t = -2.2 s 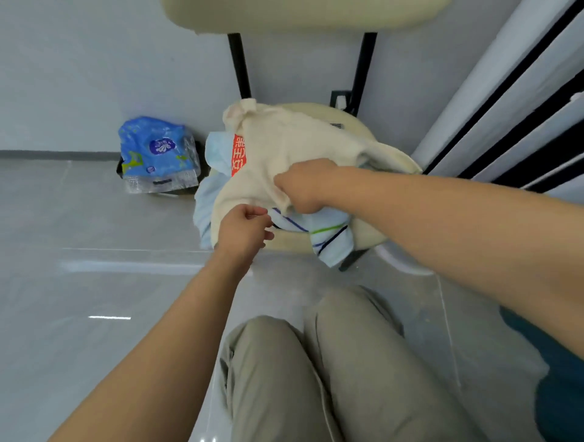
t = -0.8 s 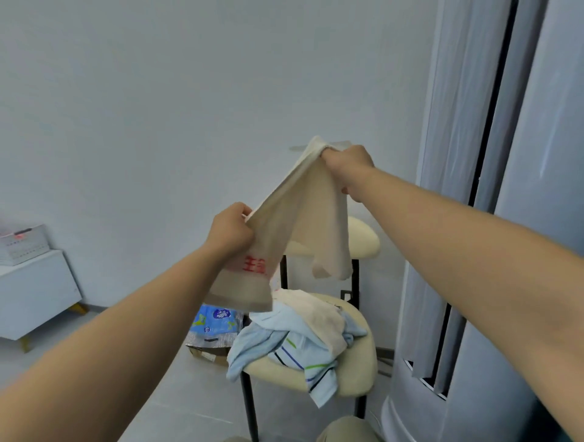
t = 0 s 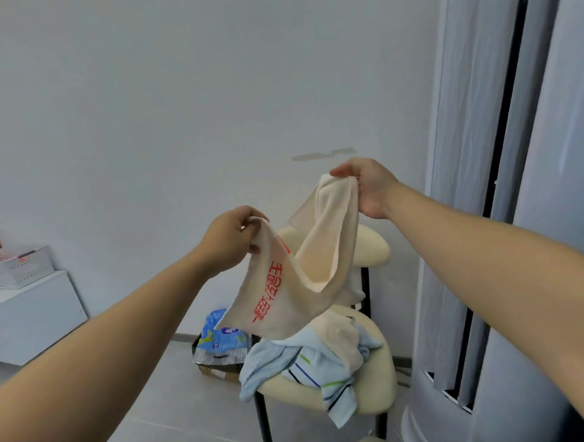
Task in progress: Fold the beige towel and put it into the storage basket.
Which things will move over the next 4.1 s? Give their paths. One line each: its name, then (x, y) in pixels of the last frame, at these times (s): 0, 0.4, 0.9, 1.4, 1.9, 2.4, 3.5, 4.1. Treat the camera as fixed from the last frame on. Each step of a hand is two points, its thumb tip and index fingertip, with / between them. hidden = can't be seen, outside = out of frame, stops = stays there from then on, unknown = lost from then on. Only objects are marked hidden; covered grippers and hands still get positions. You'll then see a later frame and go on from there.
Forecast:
beige towel with red lettering: (306, 278) (330, 296) (316, 250) (289, 266) (273, 268) (306, 275) (303, 275) (323, 258)
left hand: (251, 221)/(266, 224) (284, 235)/(292, 237) (267, 226)/(271, 232) (234, 161)/(253, 166) (188, 176)/(208, 172) (235, 209)/(236, 206) (310, 175)/(290, 166) (317, 212)/(318, 194)
right hand: (340, 176)/(331, 176) (308, 190)/(302, 177) (361, 179)/(340, 175) (382, 238)/(368, 248) (353, 215)/(363, 233) (375, 225)/(375, 221) (301, 170)/(304, 174) (366, 137)/(363, 146)

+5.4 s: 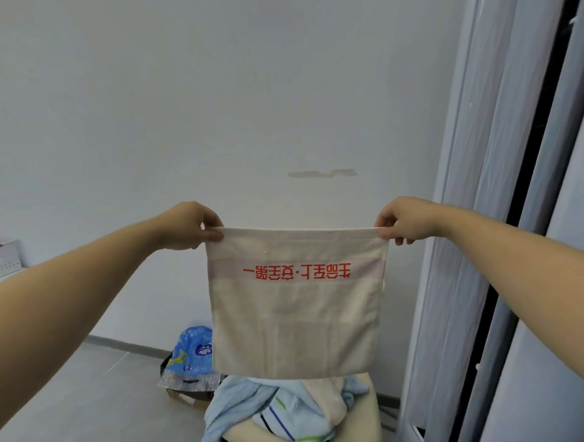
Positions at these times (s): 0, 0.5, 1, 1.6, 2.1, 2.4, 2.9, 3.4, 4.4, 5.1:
beige towel with red lettering: (297, 303) (296, 315) (301, 288) (303, 384) (303, 432) (303, 425) (301, 408) (300, 407) (293, 392) (306, 394)
left hand: (219, 235)/(218, 238) (228, 257)/(226, 262) (231, 251)/(231, 255) (216, 383)/(213, 383) (219, 415)/(217, 417) (233, 400)/(233, 403) (243, 375)/(244, 377) (237, 381)/(236, 376) (215, 371)/(227, 368) (246, 360)/(244, 360)
right hand: (381, 233)/(380, 237) (374, 261)/(374, 264) (381, 255)/(380, 257) (390, 374)/(389, 374) (390, 412)/(388, 414) (373, 397)/(373, 400) (353, 366)/(350, 367) (352, 369)/(354, 370) (367, 346)/(362, 345) (359, 353)/(364, 349)

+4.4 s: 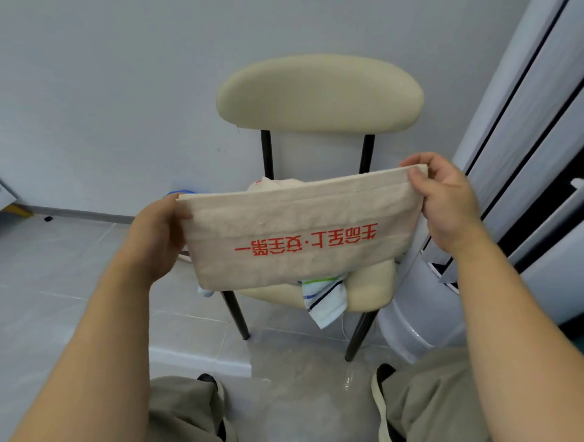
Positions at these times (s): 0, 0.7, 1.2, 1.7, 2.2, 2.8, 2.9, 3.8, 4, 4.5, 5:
beige towel with red lettering: (303, 232) (313, 240) (309, 248) (308, 217) (306, 227) (308, 238) (307, 239) (282, 242) (281, 243) (290, 244) (295, 255)
left hand: (187, 213)/(205, 210) (236, 209)/(233, 210) (246, 247)/(233, 239) (223, 215)/(235, 198) (231, 205)/(234, 185) (291, 202)/(309, 194) (294, 199)/(309, 174) (292, 231)/(316, 167) (281, 224)/(303, 184) (251, 191)/(270, 196) (300, 219)/(295, 182)
right hand: (411, 169)/(405, 166) (381, 193)/(386, 188) (368, 227)/(366, 241) (389, 185)/(390, 202) (381, 180)/(367, 171) (315, 196)/(301, 182) (313, 194)/(300, 184) (291, 205)/(301, 164) (292, 212)/(312, 200) (286, 217)/(302, 209) (309, 240)/(308, 224)

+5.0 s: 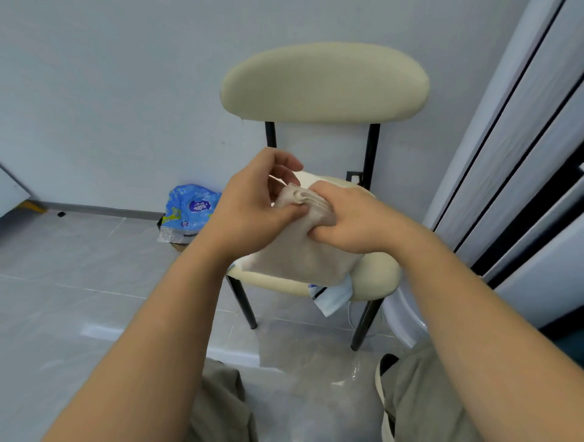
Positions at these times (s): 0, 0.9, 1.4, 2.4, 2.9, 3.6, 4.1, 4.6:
beige towel with red lettering: (299, 242) (295, 146) hidden hidden hidden outside outside outside
left hand: (304, 207)/(299, 170) (240, 215)/(240, 199) outside unknown
right hand: (313, 227)/(312, 212) (288, 73)/(306, 68) outside unknown

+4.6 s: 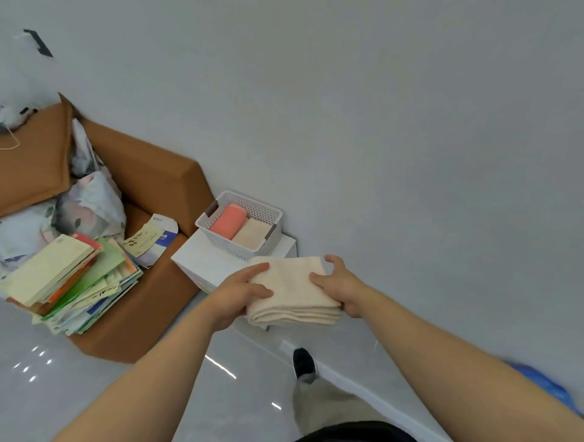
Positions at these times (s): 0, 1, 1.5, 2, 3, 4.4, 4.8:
beige towel with red lettering: (292, 289) (243, 212) (245, 221) (247, 228) (224, 203) hidden hidden
left hand: (272, 291)/(273, 266) (226, 221)/(241, 212) (226, 231)/(242, 222) (231, 234)/(250, 219) (293, 195)/(300, 202) outside unknown
right hand: (311, 272)/(322, 260) (249, 224)/(259, 219) (251, 239)/(264, 227) (261, 240)/(269, 227) (324, 197)/(321, 189) unknown

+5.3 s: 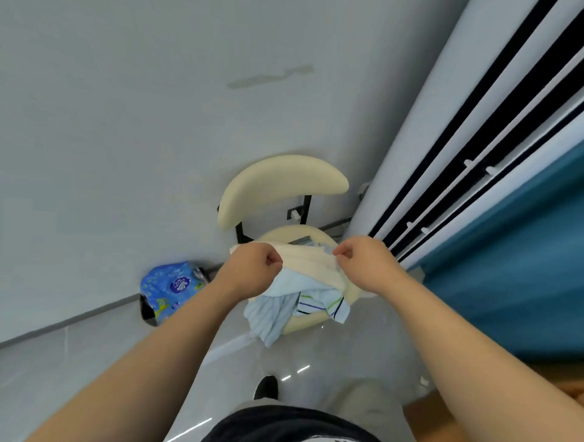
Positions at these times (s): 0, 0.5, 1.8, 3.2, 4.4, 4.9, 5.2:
beige towel with red band: (308, 262) (308, 262) (305, 225) (338, 232) (347, 225) (331, 206) (321, 204)
left hand: (274, 263)/(276, 268) (319, 269)/(320, 270) (348, 264)/(330, 251) (383, 228)/(378, 211) (368, 211)/(347, 218) (353, 236)/(327, 242) (309, 242)/(300, 263)
right hand: (343, 252)/(333, 251) (349, 247)/(340, 252) (362, 221)/(356, 228) (409, 195)/(396, 200) (399, 216)/(398, 205) (426, 151)/(411, 151) (437, 134)/(428, 127)

